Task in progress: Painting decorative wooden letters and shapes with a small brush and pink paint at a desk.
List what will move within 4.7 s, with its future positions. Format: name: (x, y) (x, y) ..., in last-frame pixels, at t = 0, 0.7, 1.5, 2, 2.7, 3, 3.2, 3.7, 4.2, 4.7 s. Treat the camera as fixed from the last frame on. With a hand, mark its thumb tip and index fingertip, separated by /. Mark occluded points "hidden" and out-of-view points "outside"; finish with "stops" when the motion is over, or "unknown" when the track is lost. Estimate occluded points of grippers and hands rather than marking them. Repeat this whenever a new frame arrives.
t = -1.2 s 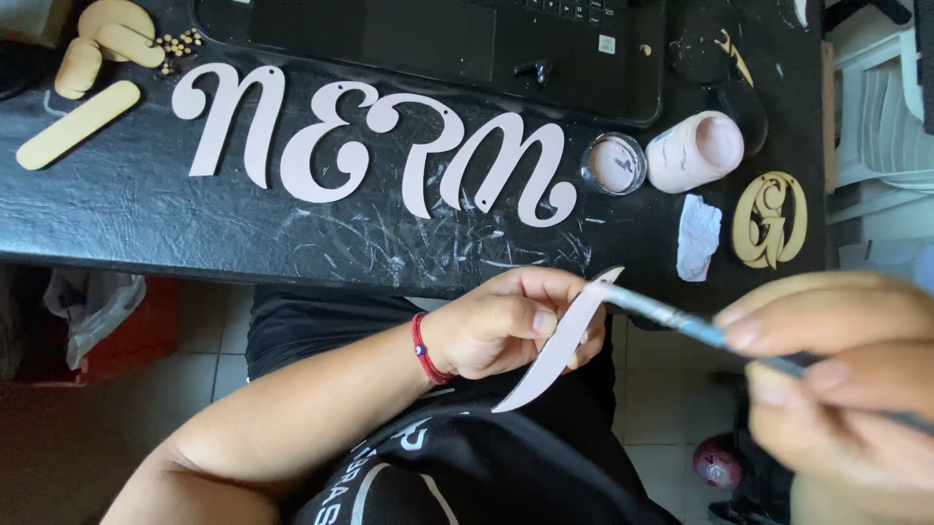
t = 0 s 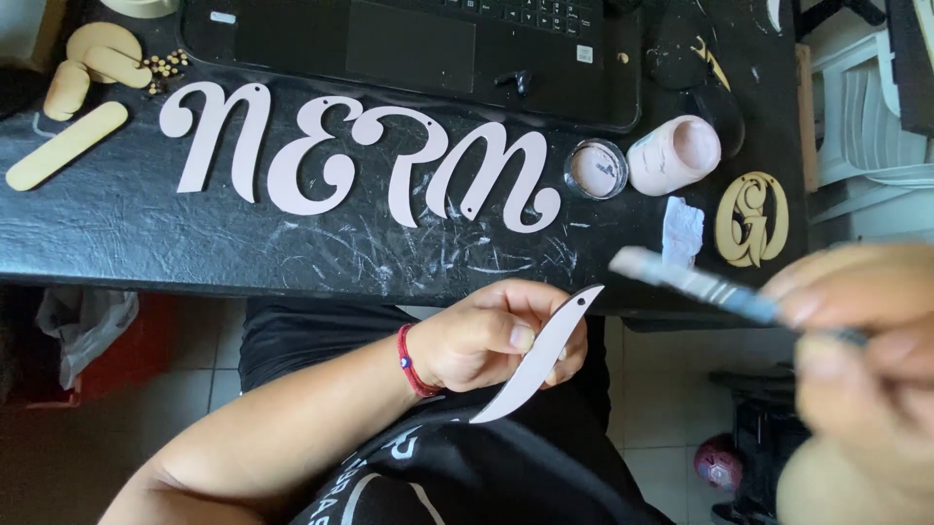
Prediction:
curved pink wooden piece: (543, 357) (539, 355) (534, 352) (550, 307) (594, 320) (604, 326) (658, 301) (316, 271) (146, 241) (102, 293)
small blue-handled paintbrush: (781, 315) (765, 325) (807, 331) (826, 334) (667, 321) (671, 327) (722, 314) (387, 265) (226, 225) hidden
left hand: (529, 343)/(560, 353) (528, 340)/(559, 350) (523, 337)/(556, 347) (538, 304)/(557, 308) (573, 329)/(574, 295) (578, 338)/(582, 299) (536, 339)/(552, 317) (334, 397)/(353, 399) (199, 406)/(228, 410) (308, 414)/(324, 422)
right hand: (820, 343)/(830, 325) (802, 356)/(852, 338) unknown

